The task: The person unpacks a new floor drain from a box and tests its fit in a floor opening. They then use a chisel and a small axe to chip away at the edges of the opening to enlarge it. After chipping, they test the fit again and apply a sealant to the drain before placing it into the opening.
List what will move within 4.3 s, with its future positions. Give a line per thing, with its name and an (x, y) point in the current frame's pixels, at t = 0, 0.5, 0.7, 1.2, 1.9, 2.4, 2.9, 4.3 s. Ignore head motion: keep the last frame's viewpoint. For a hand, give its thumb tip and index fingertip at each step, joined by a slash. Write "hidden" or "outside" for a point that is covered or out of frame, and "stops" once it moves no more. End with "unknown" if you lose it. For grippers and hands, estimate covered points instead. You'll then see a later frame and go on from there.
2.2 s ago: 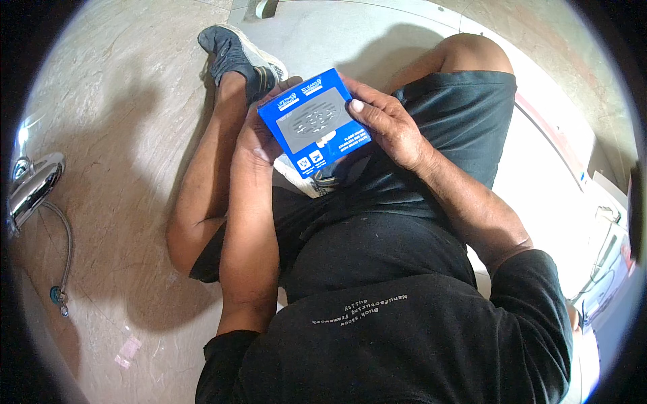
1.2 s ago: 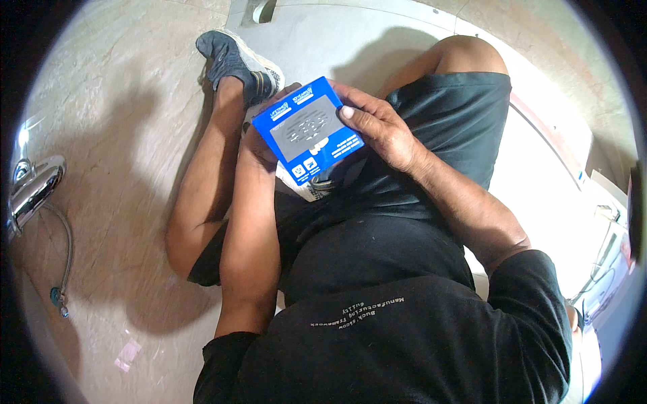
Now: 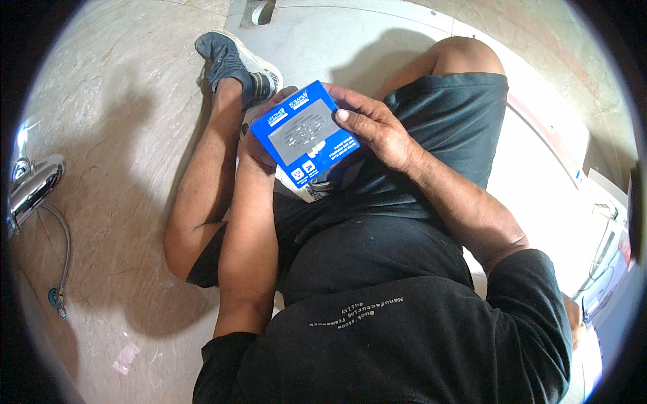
blue cardboard box: (304, 133) (303, 132) (303, 132) (304, 129) (306, 132) (308, 131) (316, 144) (312, 114)
left hand: (283, 107)/(304, 97) (286, 111)/(312, 101) (274, 106)/(305, 98) (274, 103)/(295, 97) (282, 107)/(305, 102) (274, 105)/(309, 96) (283, 108)/(298, 113) (299, 122)/(306, 95)
right hand: (337, 110)/(321, 88) (337, 110)/(319, 89) (337, 110)/(319, 89) (338, 107)/(320, 90) (339, 111)/(320, 90) (342, 106)/(323, 86) (350, 117)/(324, 94) (358, 132)/(363, 84)

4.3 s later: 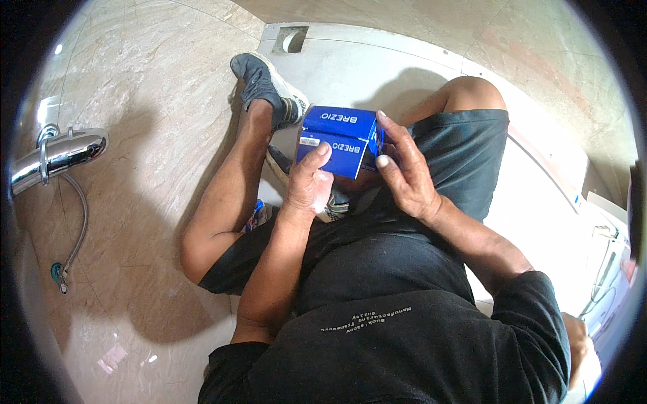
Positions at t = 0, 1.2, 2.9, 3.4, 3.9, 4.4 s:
blue cardboard box: (339, 140) (342, 168) (358, 202) (353, 165) (364, 142) (412, 104)
left hand: (328, 146)/(333, 123) (335, 149)/(358, 149) (349, 164)/(370, 162) (325, 124)/(353, 125) (329, 100)/(353, 95) (473, 125)/(464, 74)
right hand: (377, 159)/(384, 117) (364, 208)/(374, 143) (376, 194)/(376, 174) (397, 173)/(385, 169) (393, 155)/(382, 137) (430, 136)/(435, 120)

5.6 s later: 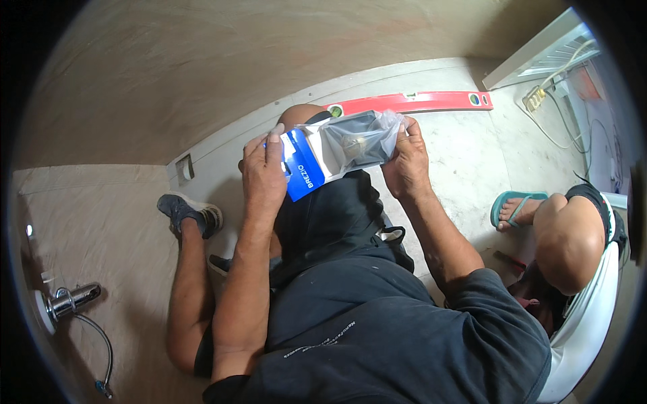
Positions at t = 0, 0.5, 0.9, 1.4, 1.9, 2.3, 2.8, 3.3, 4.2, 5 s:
blue cardboard box: (305, 160) (376, 131) (375, 147) stops
square dark gray floor drain body: (356, 140) (452, 102) (330, 146) (294, 162) (309, 163) (339, 180) (392, 155) (374, 160) (337, 163) (266, 182)
translucent plastic bag: (364, 138) (461, 100) (319, 158) (288, 176) (303, 170) (304, 162) (267, 136) (390, 203) stops
round slotted drain grate: hidden hidden hidden hidden hidden hidden (395, 156) (377, 163) (358, 151) (423, 140)
round perforated drain strainer: hidden hidden hidden hidden hidden hidden hidden hidden (336, 162) (265, 182)
left hand: (272, 135)/(278, 130) (368, 113)/(328, 93) (279, 125)/(338, 117) (271, 155)/(285, 140) (257, 142)/(286, 128) (247, 132)/(285, 108) (220, 126)/(248, 104) (333, 127)/(364, 128) (303, 139)/(333, 130) (269, 182)/(262, 165)
right hand: (397, 125)/(395, 118) (488, 104)/(490, 87) (374, 167)/(359, 135) (325, 161)/(312, 145) (370, 137)/(315, 146) (367, 161)/(342, 147) (414, 148)/(400, 140) (392, 144)/(383, 146) (356, 159)/(363, 135) (431, 139)/(427, 144)

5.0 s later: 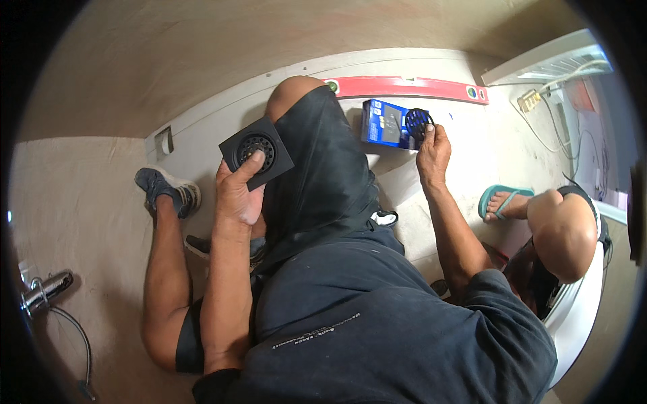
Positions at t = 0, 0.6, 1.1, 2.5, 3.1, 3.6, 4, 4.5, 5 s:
square dark gray floor drain body: (256, 155) (264, 159) (285, 168) (266, 161) (238, 168) (238, 169) (246, 176) (249, 183) (232, 186)
round slotted drain grate: (419, 125) (384, 117) (384, 117) (384, 117) (384, 117) hidden hidden hidden hidden
round perforated drain strainer: (255, 154) (266, 157) (287, 168) (290, 166) (329, 148) (388, 120) (383, 122) stops
left hand: (260, 154)/(252, 135) (227, 146)/(258, 129) (258, 146)/(287, 140) (272, 154)/(264, 127) (201, 163)/(224, 145) (211, 162)/(227, 147) (231, 175)/(239, 158) (191, 174)/(233, 159) (176, 189)/(209, 171)
right hand: (427, 125)/(422, 130) (347, 140)/(340, 128) (308, 169)/(292, 165) (308, 161)/(286, 145) (349, 145)/(331, 125) (386, 133)/(402, 103) (302, 149)/(299, 130) (275, 161)/(274, 166) (257, 168)/(254, 172)

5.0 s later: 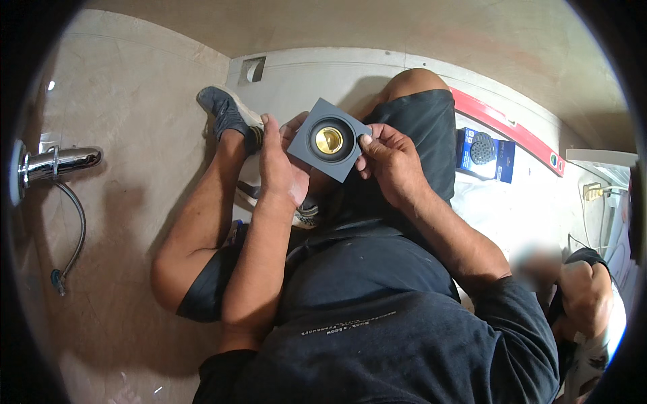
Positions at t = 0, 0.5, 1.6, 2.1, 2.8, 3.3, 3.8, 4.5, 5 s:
square dark gray floor drain body: (330, 140) (314, 118) (285, 102) (289, 95) (250, 83) (252, 80) stops
left hand: (268, 117)/(308, 115) (289, 126)/(298, 122) (245, 90)/(262, 88) (265, 84)/(280, 82) (236, 95)/(240, 95) (239, 92)/(242, 92) (244, 88)/(245, 89) stops
right hand: (365, 134)/(360, 138) (349, 122)/(347, 123) (306, 100)/(307, 98) (307, 97)/(311, 96) (263, 79)/(264, 79) (269, 77)/(268, 71) (265, 91)/(270, 75) stops

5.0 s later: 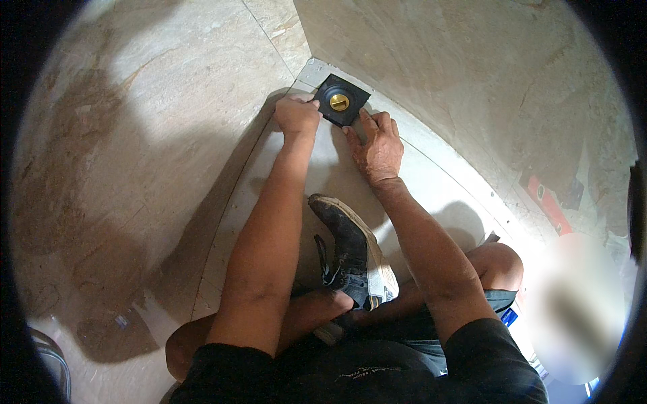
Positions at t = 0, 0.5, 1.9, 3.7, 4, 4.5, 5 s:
left hand: (317, 104)/(313, 99) (321, 109)/(311, 99) (328, 112)/(326, 104) (327, 135)/(332, 119) (327, 111)/(327, 105) (334, 102)/(330, 97) (338, 105)/(330, 99)
right hand: (349, 132)/(364, 113) (351, 133)/(364, 113) (358, 127)/(363, 108) (355, 139)/(348, 126) (367, 132)/(366, 113) stops

